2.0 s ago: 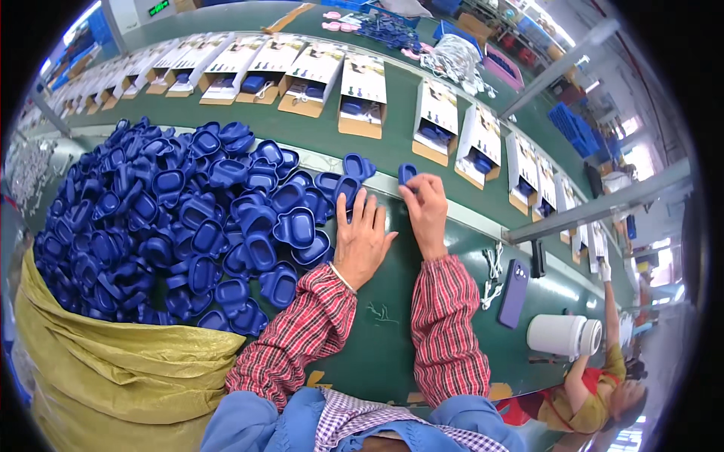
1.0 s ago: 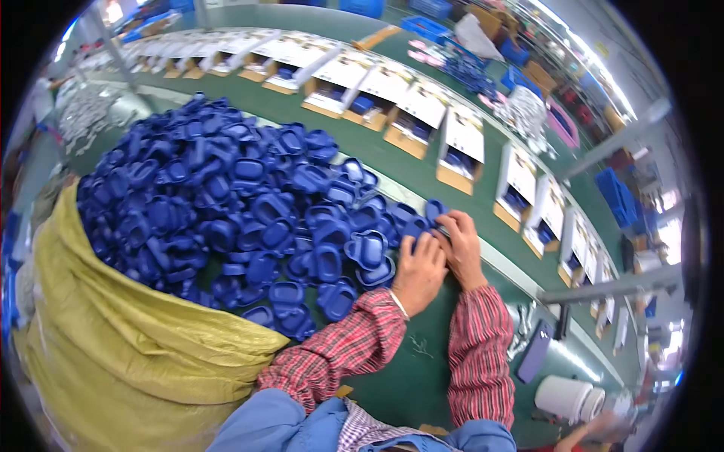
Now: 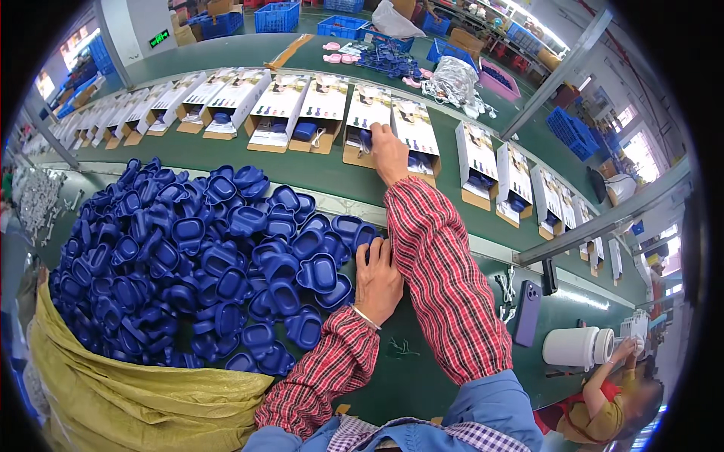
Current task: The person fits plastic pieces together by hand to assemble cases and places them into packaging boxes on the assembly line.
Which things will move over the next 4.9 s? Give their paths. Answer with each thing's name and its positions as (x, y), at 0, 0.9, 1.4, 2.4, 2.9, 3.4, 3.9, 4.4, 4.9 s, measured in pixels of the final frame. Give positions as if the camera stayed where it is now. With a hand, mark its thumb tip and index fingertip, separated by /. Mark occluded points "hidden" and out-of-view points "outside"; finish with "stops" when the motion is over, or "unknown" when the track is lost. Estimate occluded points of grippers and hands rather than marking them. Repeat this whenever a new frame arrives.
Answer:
blue plastic case piece: (366, 138) (390, 141) stops
blue plastic case piece: (365, 236) (356, 221) (378, 226) (357, 134) (357, 134) (357, 134) (357, 134) hidden hidden
blue plastic case piece: (345, 226) (345, 226) (342, 221) (335, 212) (375, 210) (391, 218) (377, 211) (319, 136) (391, 148)
blue plastic case piece: hidden hidden hidden hidden hidden hidden (301, 243) (309, 242) (283, 228)
left hand: (397, 271)/(395, 250) (382, 249)/(378, 226) (382, 253)/(366, 223) (370, 244)/(370, 228) (364, 244)/(353, 221) (327, 250)/(321, 228) (334, 262)/(329, 235) (340, 262)/(337, 241) (321, 252)/(310, 228)
right hand: (369, 140)/(372, 135) (369, 238)/(363, 221) (379, 244)/(382, 231) (331, 211)/(326, 200) (361, 223)/(371, 211) (365, 226)/(376, 218) (366, 224)/(372, 216) (323, 141)/(329, 137) (317, 228)/(317, 218)

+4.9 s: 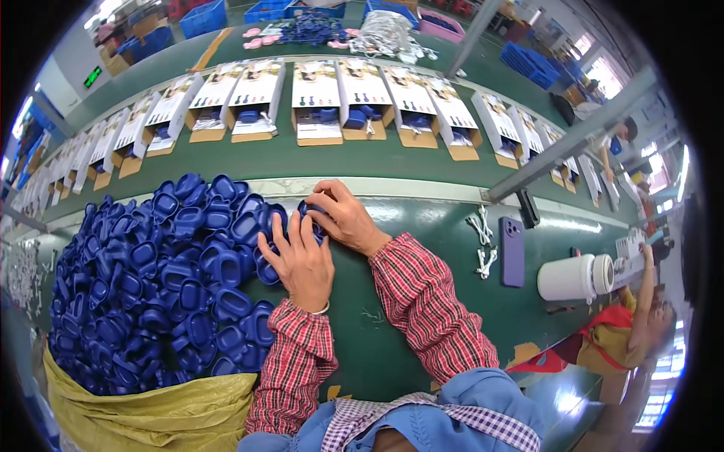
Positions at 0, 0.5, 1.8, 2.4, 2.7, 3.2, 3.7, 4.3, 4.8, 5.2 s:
blue plastic case piece: (311, 211) (326, 215) (335, 234) (311, 218) (287, 203) (295, 195) (324, 195) (295, 105) (294, 106) (304, 104)
blue plastic case piece: (277, 220) (275, 220) (294, 211) (276, 214) (299, 230) (306, 221) (295, 223) (278, 214) (259, 213) (256, 212)
left hand: (322, 241)/(306, 217) (328, 237)/(313, 217) (340, 238)/(334, 231) (313, 223)/(305, 217) (297, 224)/(283, 210) (300, 225)/(285, 209) (301, 226)/(291, 217) (307, 234)/(299, 219) (289, 229)/(285, 219) (290, 229)/(286, 222)
right hand: (313, 215)/(312, 204) (352, 229)/(345, 219) (313, 214)/(307, 204) (314, 228)/(300, 201) (302, 227)/(295, 209) (298, 227)/(301, 202) (336, 211)/(335, 201) (296, 111)/(299, 104) (295, 151)/(294, 140) (310, 126)/(308, 115)

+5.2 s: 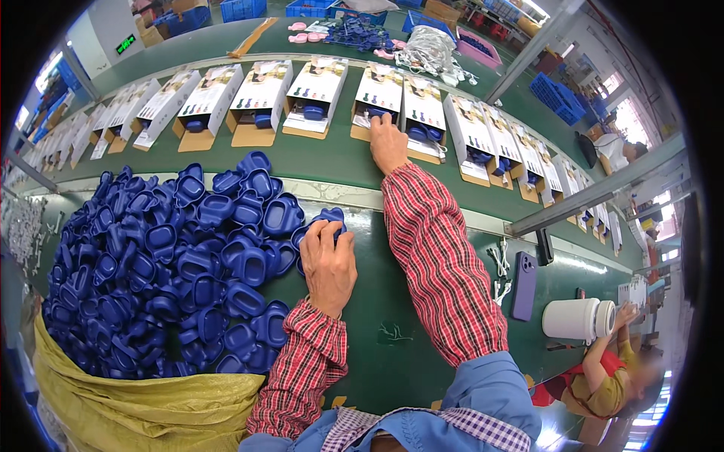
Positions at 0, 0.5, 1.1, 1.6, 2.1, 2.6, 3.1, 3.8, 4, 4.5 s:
blue plastic case piece: (377, 114) (382, 117) (388, 123) (388, 123) (388, 123) (388, 123) (388, 123) hidden hidden hidden
blue plastic case piece: (331, 219) (320, 218) (315, 211) (330, 203) (317, 114) stops
blue plastic case piece: (305, 237) (300, 236) (313, 232) (299, 220) (289, 218) (279, 220) (282, 190) (281, 120) (288, 120) (309, 122)
blue plastic case piece: hidden hidden hidden hidden hidden hidden hidden (265, 211) (264, 212) (245, 210)
left hand: (348, 244)/(346, 236) (348, 244)/(346, 238) (320, 240)/(311, 221) (319, 234)/(307, 220) (301, 236)/(295, 222) (282, 240)/(273, 208) (289, 234)/(274, 215) (288, 236)/(285, 217) (287, 235)/(289, 220) (272, 227)/(267, 217)
right hand: (372, 139)/(374, 126) (374, 132)/(378, 123) (328, 241)/(318, 224) (342, 227)/(343, 216) (328, 123)/(330, 119) (288, 234)/(289, 225) (301, 214)/(306, 208) (306, 130)/(306, 124) (298, 135)/(298, 125) (253, 194)/(255, 184)

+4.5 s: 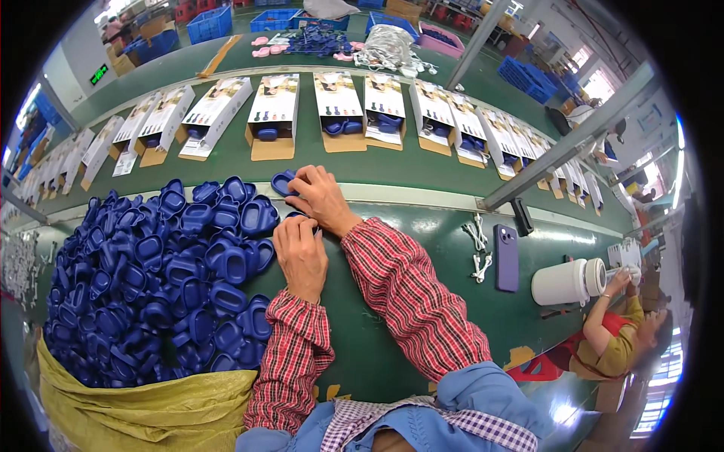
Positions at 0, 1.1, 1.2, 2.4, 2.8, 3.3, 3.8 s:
blue plastic case piece: (284, 182) (278, 209) (276, 210) (263, 200) stops
blue plastic case piece: (295, 218) hidden hidden (306, 220) (272, 210) (205, 148) (227, 139)
left hand: (318, 234)/(314, 223) (292, 231)/(292, 224) (289, 230)/(288, 223) (277, 235)/(269, 223) (276, 235)/(269, 226) (278, 239)/(270, 229) (270, 234)/(263, 226)
right hand: (289, 201)/(291, 190) (290, 228)/(287, 219) (288, 232)/(285, 221) (302, 235)/(302, 229) (293, 221)/(296, 215) (230, 149)/(232, 145) (275, 175)/(282, 170)

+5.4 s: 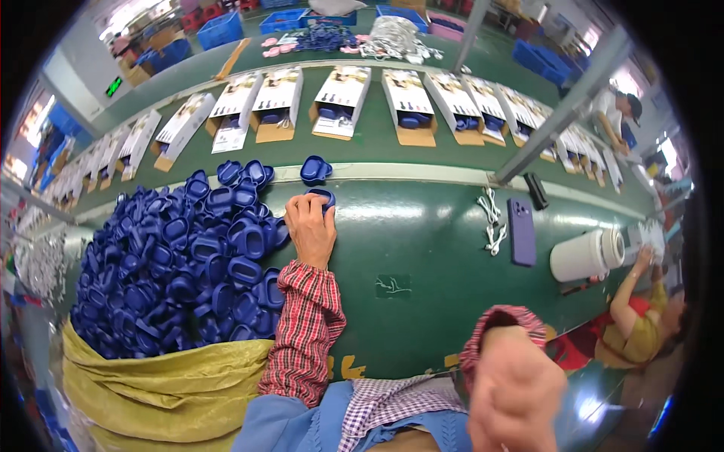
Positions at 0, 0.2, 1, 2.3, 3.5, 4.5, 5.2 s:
blue plastic case piece: (316, 171) (316, 171) (331, 158) hidden hidden hidden hidden
blue plastic case piece: (321, 199) (339, 198) (344, 199) (348, 201) (354, 205) (328, 193) (323, 196)
blue plastic case piece: (259, 174) (259, 174) (259, 174) (260, 176) (284, 183) (327, 156) (242, 136)
left hand: (338, 210)/(330, 201) (348, 214)/(341, 202) (356, 215)/(348, 203) (362, 214)/(355, 201) (358, 216)/(352, 205) (339, 207)/(334, 197) (345, 210)/(333, 192)
right hand: outside (352, 216)/(343, 203) (335, 172)/(336, 164) (294, 170)/(281, 161) (306, 197)/(305, 188) (335, 172)/(340, 166) (256, 145)/(259, 139)

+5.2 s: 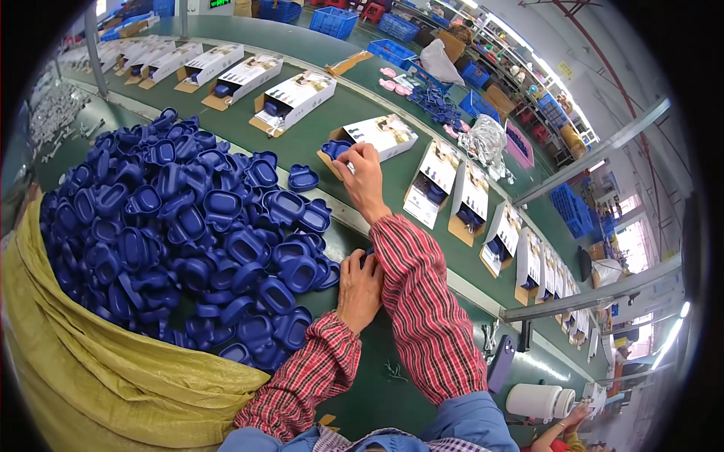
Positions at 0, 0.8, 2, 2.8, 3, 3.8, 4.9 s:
blue plastic case piece: (368, 258) (369, 256) (348, 240) (344, 239) (336, 238) stops
blue plastic case piece: (336, 150) hidden (404, 180) stops
blue plastic case piece: (302, 177) (302, 177) (387, 233) (384, 235) (375, 231) (369, 228) (326, 169)
left hand: (380, 282)/(380, 260) (374, 277)/(377, 263) (340, 248)/(345, 238) (333, 244)/(334, 228) (323, 238)/(319, 222) (318, 238)/(309, 220) (341, 258)/(329, 234)
right hand: (335, 165)/(341, 161) (352, 169)/(349, 161) (369, 251)/(378, 240) (365, 248)/(373, 240) (356, 244)/(365, 237) (353, 242)/(362, 240) (324, 181)/(331, 179)

